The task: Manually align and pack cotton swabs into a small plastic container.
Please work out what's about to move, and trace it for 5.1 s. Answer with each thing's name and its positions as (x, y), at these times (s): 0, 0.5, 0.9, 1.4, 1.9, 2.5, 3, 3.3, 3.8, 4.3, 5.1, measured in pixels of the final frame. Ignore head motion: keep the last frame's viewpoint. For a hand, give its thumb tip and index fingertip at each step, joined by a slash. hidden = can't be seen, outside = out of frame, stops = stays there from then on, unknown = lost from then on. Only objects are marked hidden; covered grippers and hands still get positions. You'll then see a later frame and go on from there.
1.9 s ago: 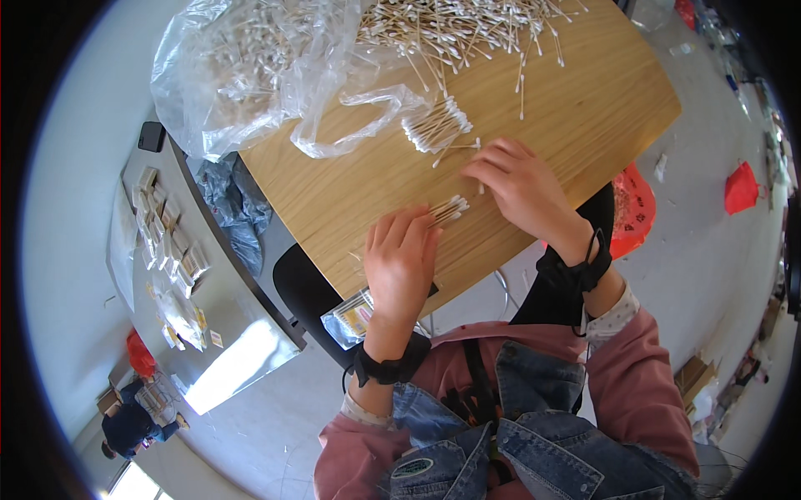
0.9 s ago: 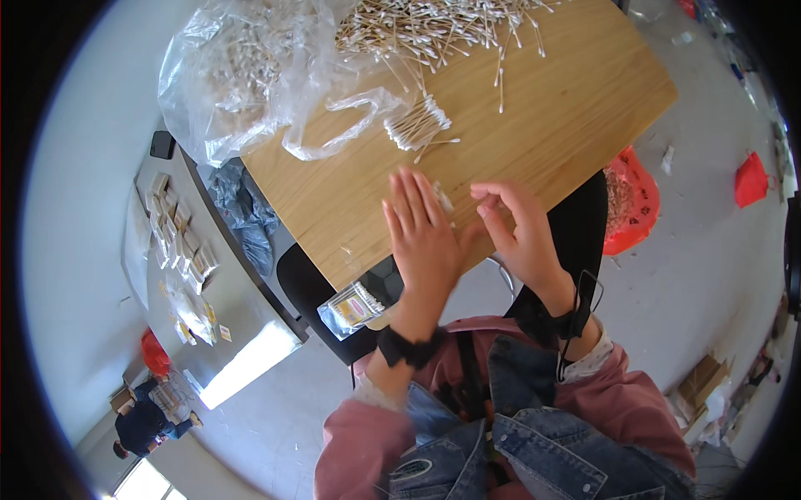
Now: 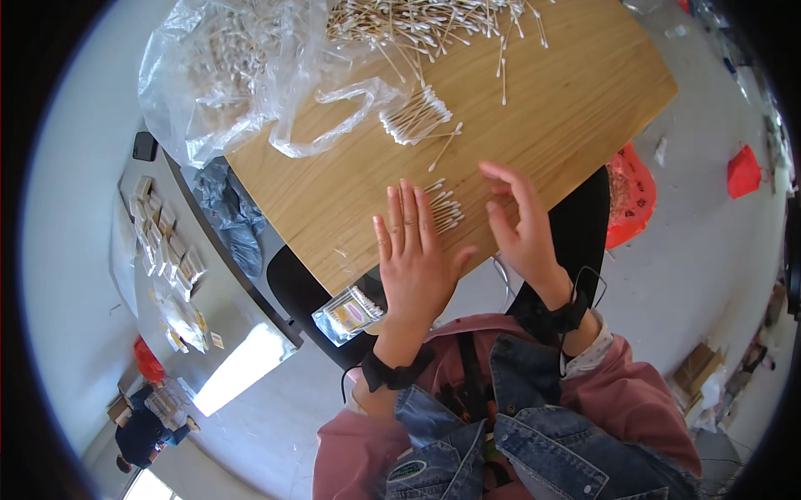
bunch of cotton swabs: (436, 211) (438, 222) (439, 230) (441, 238) (443, 244) (441, 218) (431, 219) (428, 225) stops
single cotton swab: (446, 146) (443, 153) (420, 174) (437, 167) (437, 167) (437, 167) (437, 167) (437, 167) (421, 182) hidden hidden
right hand: (480, 213)/(478, 169) (461, 156)/(451, 150) (432, 179)/(432, 171) (469, 218)/(459, 192) (470, 274)/(468, 223) (465, 230)/(475, 179) (468, 194)/(453, 166) (465, 194)/(446, 169) (444, 179)/(437, 174) (455, 183)/(440, 171) (492, 174)/(471, 151)

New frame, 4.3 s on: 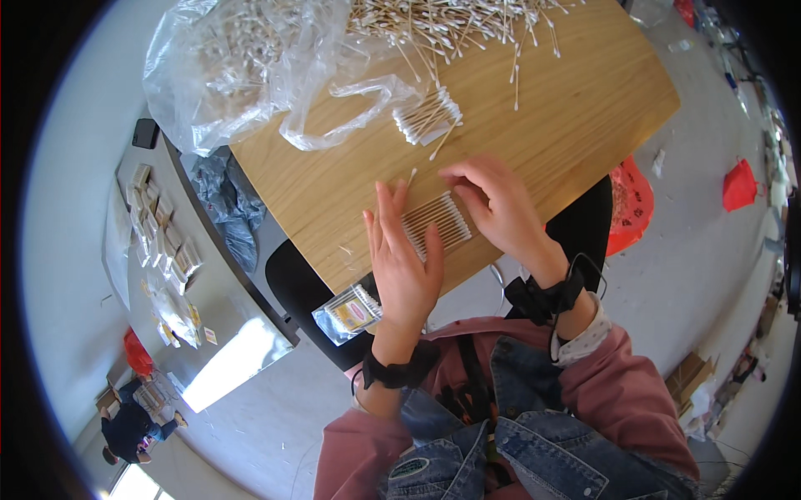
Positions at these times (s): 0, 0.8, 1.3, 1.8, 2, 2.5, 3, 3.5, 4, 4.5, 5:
left hand: (433, 228)/(386, 181) (467, 245)/(406, 190) unknown
right hand: (463, 185)/(449, 172) (502, 178)/(482, 154) (486, 230)/(483, 239) (485, 231)/(482, 238) (483, 225)/(481, 233) (480, 219)/(475, 227) (480, 214)/(470, 219) (477, 210)/(466, 213) (475, 207)/(463, 207) (476, 204)/(461, 204) (449, 193)/(447, 188)

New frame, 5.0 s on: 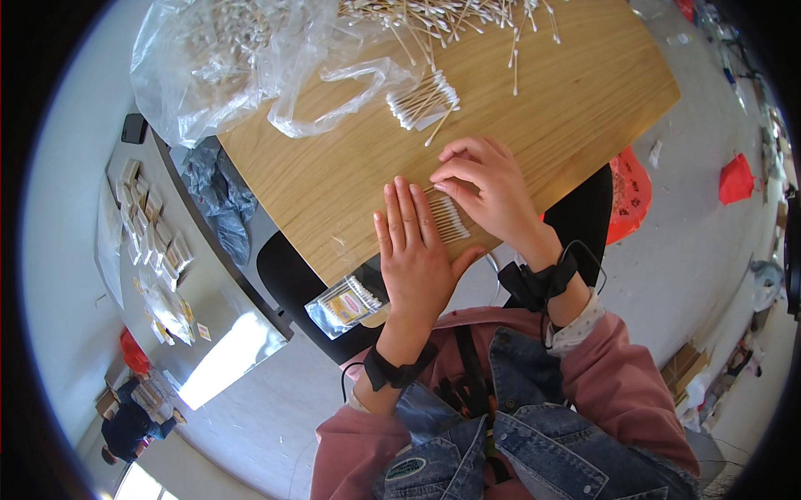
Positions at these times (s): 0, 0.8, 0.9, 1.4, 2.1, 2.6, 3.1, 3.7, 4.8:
bunch of cotton swabs: (441, 217) (416, 235) (413, 236) (406, 259) (394, 262) (379, 274) (363, 287) (371, 281) hidden
bunch of cotton swabs: (423, 100) (423, 100) (423, 100) (423, 100) (423, 100) (423, 100) (423, 100) (423, 100) (428, 151)
small clear plastic packet with yellow label: (342, 306) (342, 306) (342, 306) (342, 306) (347, 299) (359, 290) (361, 294) (357, 291) (338, 307)
left hand: (481, 246)/(414, 187) (377, 274)/(338, 216) (359, 265)/(341, 208) (359, 289)/(349, 228) (316, 278)/(316, 275) (326, 260)/(345, 269) (329, 264)/(341, 276) (326, 268)/(337, 279) (426, 202)/(412, 169)
right hand: (444, 181)/(442, 175) (411, 192)/(405, 145) (406, 193)/(397, 148) (392, 222)/(373, 182) (387, 223)/(358, 189) (375, 236)/(344, 202) (360, 253)/(324, 222) (396, 219)/(383, 175) (457, 165)/(445, 150)

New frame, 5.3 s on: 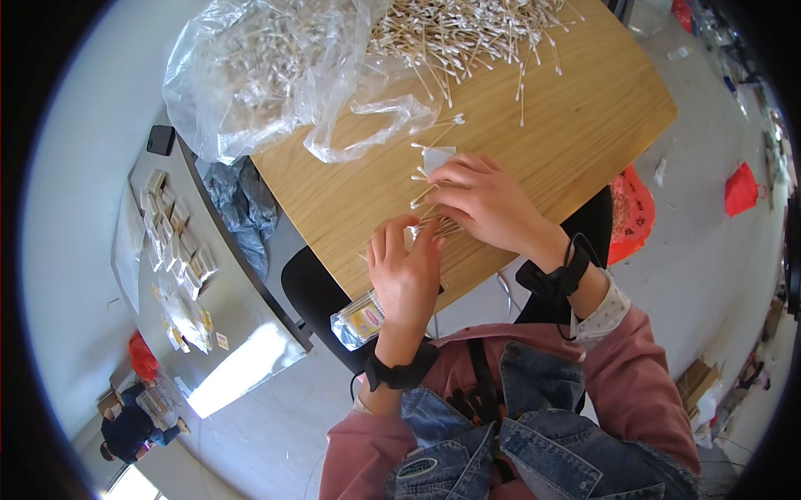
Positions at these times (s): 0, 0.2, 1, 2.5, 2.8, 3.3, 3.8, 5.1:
bunch of cotton swabs: (436, 226) (442, 226) (445, 236) (443, 226) (441, 230) (445, 237) (454, 245) (443, 238)
left hand: (438, 240)/(434, 227) (438, 242)/(435, 227) (442, 253)/(437, 231) (487, 277)/(437, 226) (465, 270)/(437, 232) (450, 266)/(432, 245) (496, 285)/(443, 227) (386, 254)/(368, 210)
right hand: (448, 205)/(439, 196) (456, 184)/(447, 177) (463, 186)/(459, 181) (472, 232)/(467, 208) (471, 237)/(468, 229) (480, 250)/(479, 243) (492, 249)/(492, 230) (472, 214)/(456, 180)

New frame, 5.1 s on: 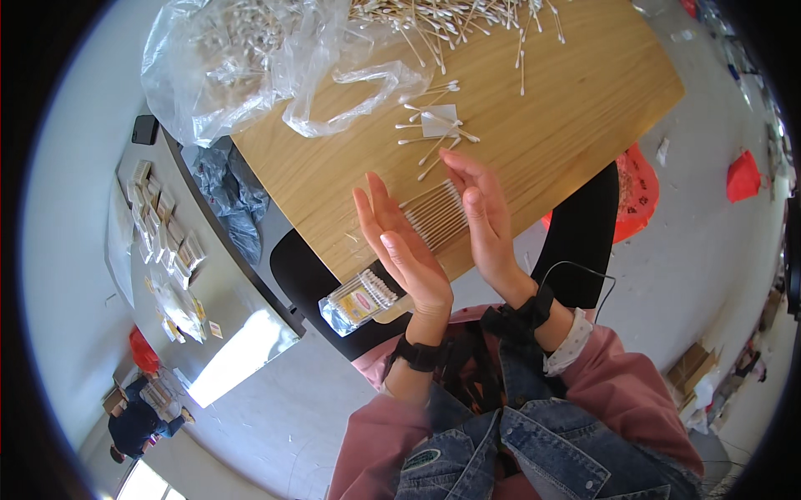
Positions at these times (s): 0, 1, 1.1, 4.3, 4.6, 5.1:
bunch of cotton swabs: (437, 215) (446, 219) (447, 219) (448, 218) stops
left hand: (374, 234)/(355, 186) (490, 257)/(414, 200) (492, 256)/(421, 199) unknown
right hand: (469, 189)/(450, 153) (506, 195)/(497, 189) (503, 202)/(494, 200) (490, 201)/(473, 201) (486, 198)/(467, 194) (488, 198)/(464, 189)

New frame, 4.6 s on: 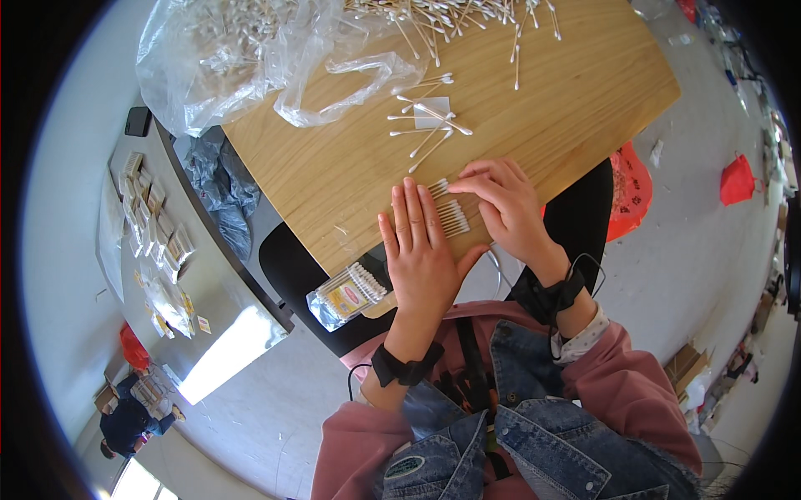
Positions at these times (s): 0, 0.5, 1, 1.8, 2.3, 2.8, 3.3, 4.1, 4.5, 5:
bunch of cotton swabs: (439, 212) (442, 217) (441, 220) (441, 225) (437, 226) (419, 240) (399, 254) (385, 263) (377, 269) (367, 277)
small clear plastic packet with yellow label: (342, 297) (342, 297) (342, 297) (342, 297) (342, 297) (342, 297) (342, 297) (355, 284) (361, 283) (363, 284)
single cotton swab: hidden (432, 186) (436, 184) (436, 157) stops
right hand: (479, 192)/(458, 187) (480, 192)/(455, 182) (438, 168)/(444, 163) (481, 184)/(479, 175) (471, 203)/(460, 166) (423, 200)/(419, 154) (387, 220)/(373, 179) (389, 219)/(360, 185) (384, 227)/(354, 193) (373, 238)/(337, 206)

